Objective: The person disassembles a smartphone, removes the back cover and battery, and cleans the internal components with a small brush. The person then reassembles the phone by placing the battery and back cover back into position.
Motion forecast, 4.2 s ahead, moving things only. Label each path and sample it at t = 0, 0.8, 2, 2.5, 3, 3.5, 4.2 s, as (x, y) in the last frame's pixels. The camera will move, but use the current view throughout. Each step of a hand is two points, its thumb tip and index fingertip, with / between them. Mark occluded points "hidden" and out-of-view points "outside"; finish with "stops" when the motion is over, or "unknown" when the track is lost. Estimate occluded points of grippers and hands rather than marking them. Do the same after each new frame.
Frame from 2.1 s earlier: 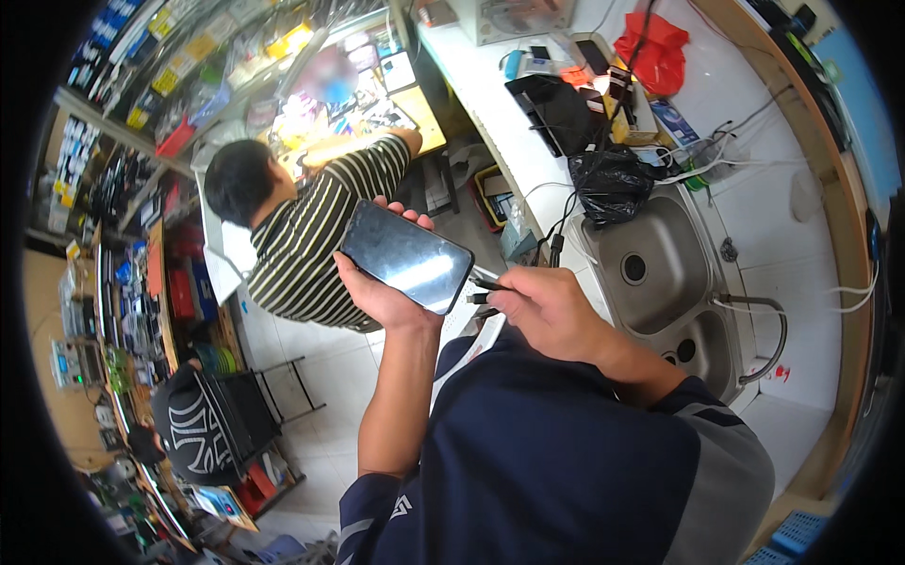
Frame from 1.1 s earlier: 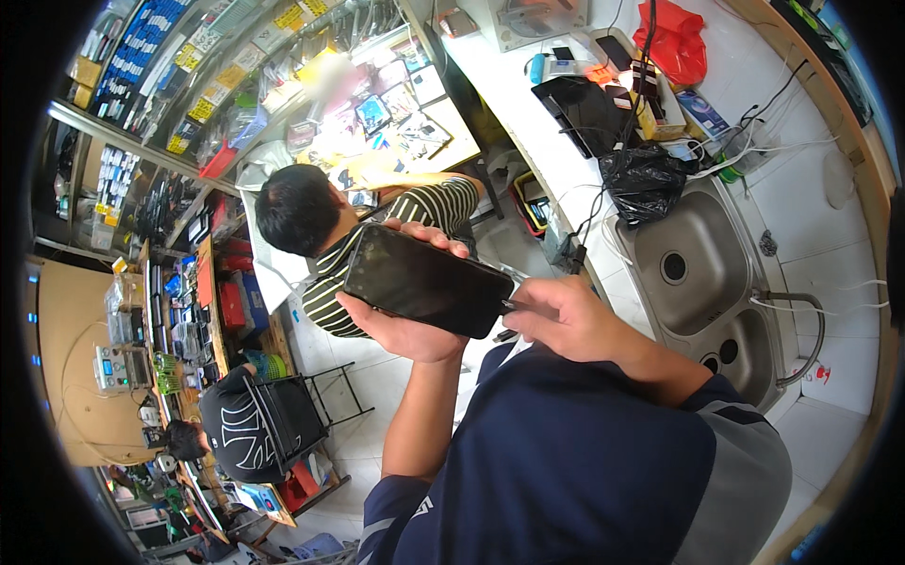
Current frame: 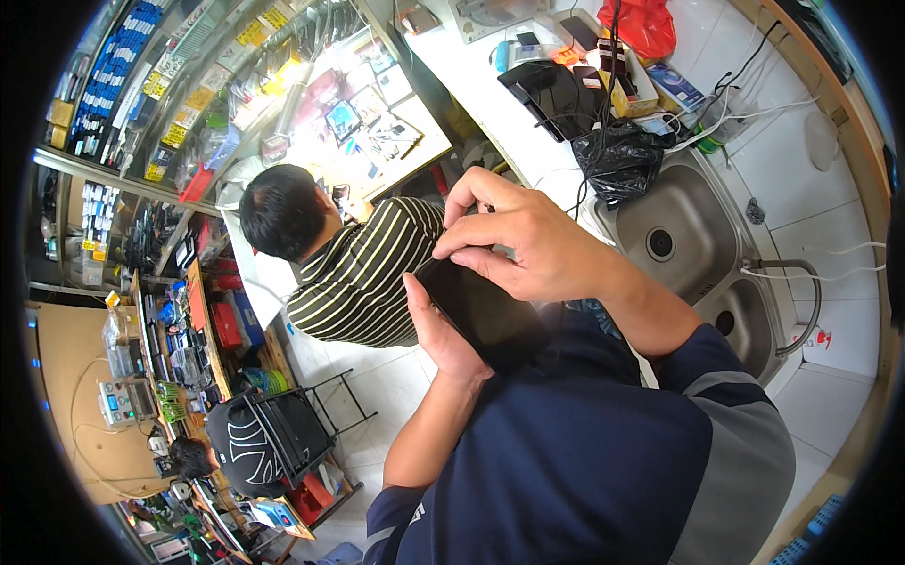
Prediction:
black smartphone: (481, 311) (450, 289) (453, 293) (462, 297) (457, 294) (409, 284) (415, 278)
clear plastic screen film: (478, 304) (490, 331) (488, 332) (486, 319) (467, 302) hidden hidden
left hand: (393, 279)/(466, 232) (368, 272)/(447, 231) (375, 276)/(450, 234) (373, 283)/(459, 237) (366, 278)/(445, 232) (312, 291)/(376, 219) (320, 298)/(386, 223)
right hand: (464, 258)/(440, 250) (544, 348)/(530, 350) (535, 358)/(520, 357) (527, 331)/(528, 311) (532, 321)/(554, 311) (529, 304)/(544, 296) (478, 338)/(478, 267)

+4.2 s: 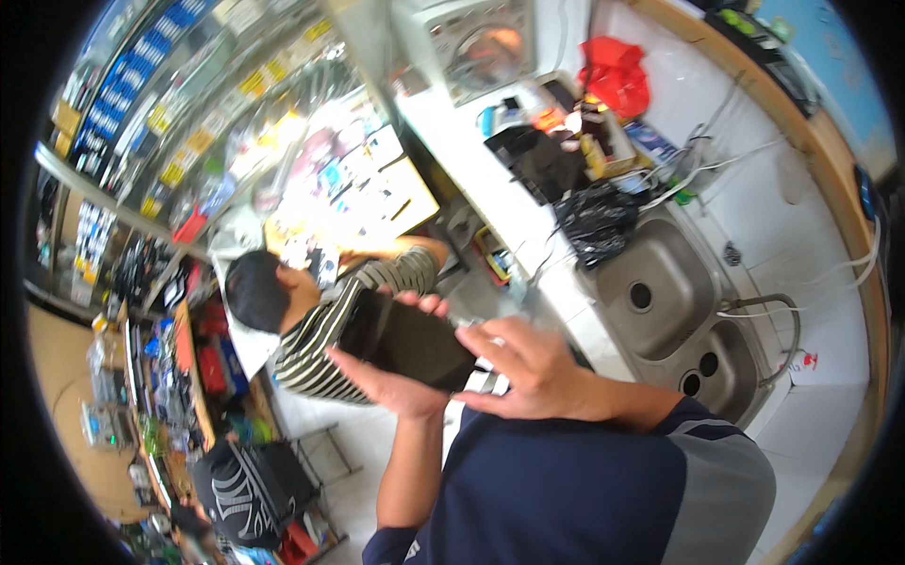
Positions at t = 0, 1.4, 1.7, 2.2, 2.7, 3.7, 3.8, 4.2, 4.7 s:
black smartphone: (406, 340) (424, 339) (418, 345) (427, 341) (431, 344) (435, 354) stops
multi-head charging cable: (481, 370) (497, 376) (495, 382) (494, 389) (501, 395) (518, 401) stops
left hand: (317, 355)/(379, 289) (343, 350)/(394, 272) (340, 351)/(399, 280) (338, 354)/(392, 297) (340, 361)/(383, 307) (345, 381)/(384, 317) (345, 390)/(381, 319) (348, 407)/(379, 330) (349, 406)/(377, 328)
right hand: (465, 395)/(464, 331) (479, 395)/(472, 325) (480, 386)/(469, 330) (515, 308)/(515, 357) (517, 300)/(513, 353) (528, 318)/(522, 366) (526, 314)/(518, 363) (529, 307)/(497, 346) (526, 300)/(506, 354)

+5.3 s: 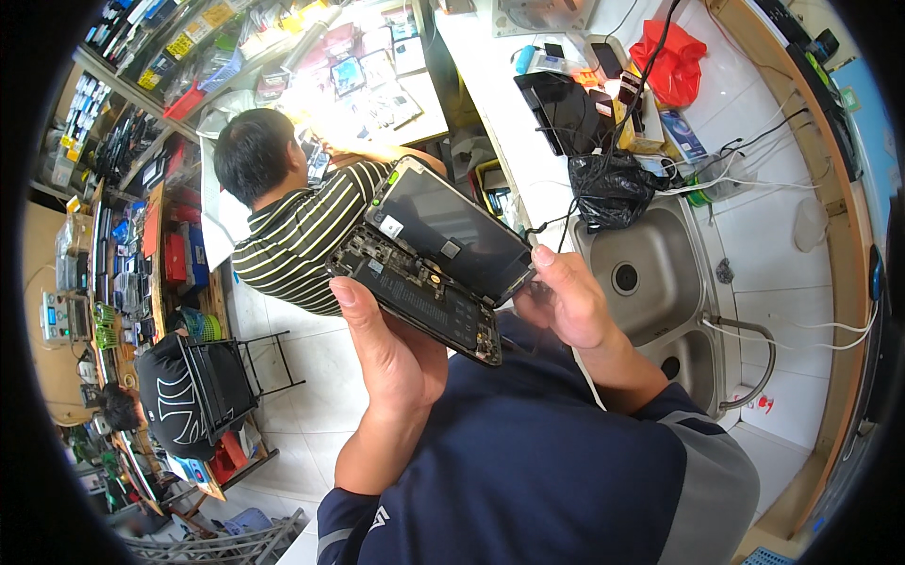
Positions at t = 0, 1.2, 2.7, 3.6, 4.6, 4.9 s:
black smartphone: (428, 268) (429, 300) (429, 289) stops
multi-head charging cable: (512, 345) (540, 330) (529, 334) (514, 341) (518, 349) (520, 348)
left hand: (318, 286)/(376, 219) (305, 330)/(371, 264) (299, 314)/(373, 260) (314, 301)/(373, 254) (312, 303)/(374, 254) (305, 307)/(372, 259)
right hand: (542, 242)/(511, 299) (504, 226)/(488, 289) (509, 220)/(513, 285) (512, 220)/(513, 295) (518, 227)/(531, 297) (514, 226)/(506, 290)

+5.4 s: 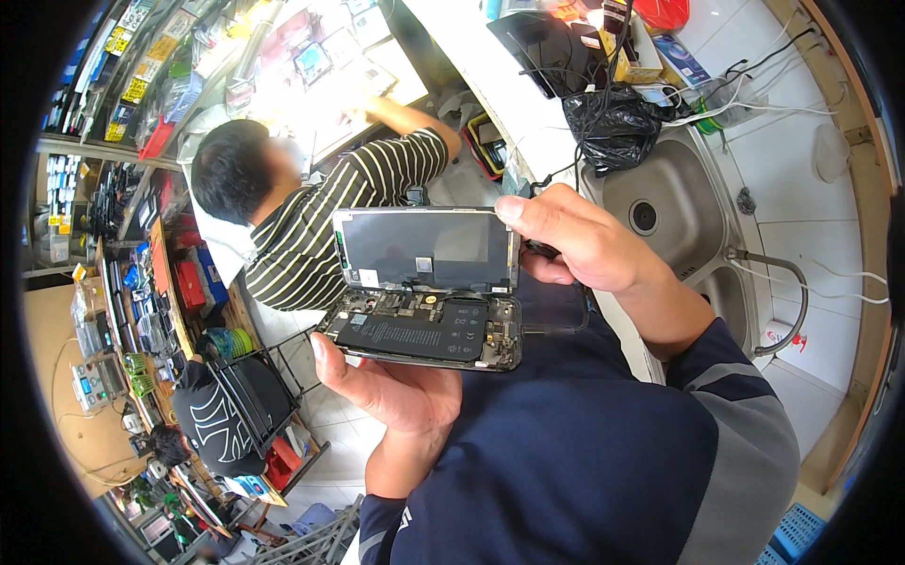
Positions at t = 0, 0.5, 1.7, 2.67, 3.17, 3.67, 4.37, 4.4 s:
black smartphone: (426, 292) (428, 292) (431, 291) (428, 282) (394, 287) (373, 293) (376, 299) (376, 300)
multi-head charging cable: (539, 331) (542, 328) (554, 319) (534, 315) (499, 317) (463, 319) (499, 355) (498, 356)
left hand: (301, 340)/(354, 266) (301, 344)/(355, 267) (319, 357)/(377, 269) (327, 323)/(380, 250) (300, 309)/(355, 231) (283, 303)/(338, 225) (281, 318)/(307, 227) (281, 318)/(307, 226)
right hand: (499, 203)/(512, 274) (501, 200)/(507, 267) (513, 196)/(521, 263) (512, 231)/(531, 273) (465, 346)/(435, 284) (472, 319)/(466, 281) (464, 333)/(463, 324) (464, 333)/(466, 326)

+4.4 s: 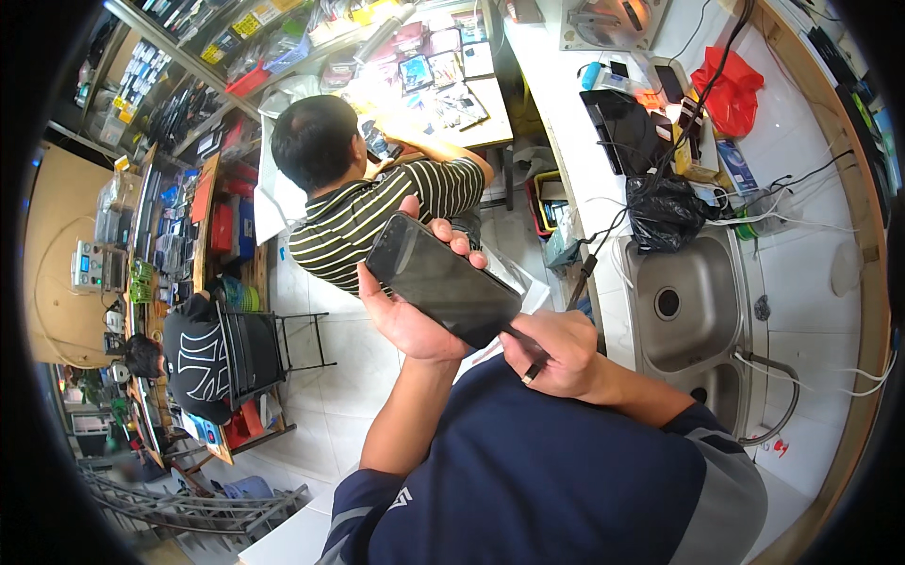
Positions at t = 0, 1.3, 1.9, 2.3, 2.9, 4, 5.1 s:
black smartphone: (443, 280) (437, 260) (455, 269) (511, 307) (495, 299) (497, 296) (487, 299)
multi-head charging cable: (529, 360) (507, 308) (522, 333) (539, 380) (532, 381) (539, 384) (538, 371)
clear plastic screen film: hidden hidden hidden (513, 294) (544, 327) (550, 333) (515, 331)
left hand: (349, 265)/(407, 197) (348, 250)/(400, 182) (365, 245)/(440, 191) (435, 249)/(530, 246) (428, 245)/(521, 234) (412, 247)/(519, 234) (413, 254)/(500, 231)
right hand: (505, 334)/(512, 326) (515, 308)/(495, 312) (532, 297)/(506, 290) (522, 256)/(505, 224) (581, 298)/(584, 297) (589, 335)/(591, 331) (551, 331)/(543, 323)

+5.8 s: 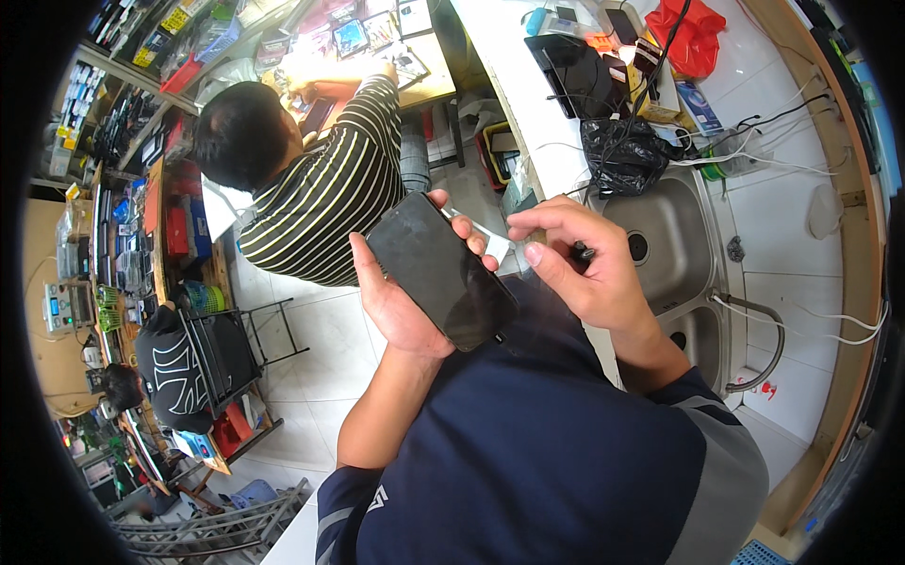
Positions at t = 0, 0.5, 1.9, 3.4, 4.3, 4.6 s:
black smartphone: (441, 271) (429, 271) (410, 254) (425, 247) (430, 251) (423, 258)
multi-head charging cable: (502, 342) (502, 334) (490, 300) hidden hidden hidden
left hand: (352, 232)/(436, 197) (322, 249)/(423, 193) (310, 251)/(386, 182) (425, 228)/(409, 197) (428, 240)/(418, 221) (429, 251)/(416, 228)
right hand: (530, 251)/(514, 223) (517, 264)/(499, 247) (469, 329)/(474, 243) (505, 280)/(473, 215) (465, 321)/(466, 217) (462, 329)/(461, 222)

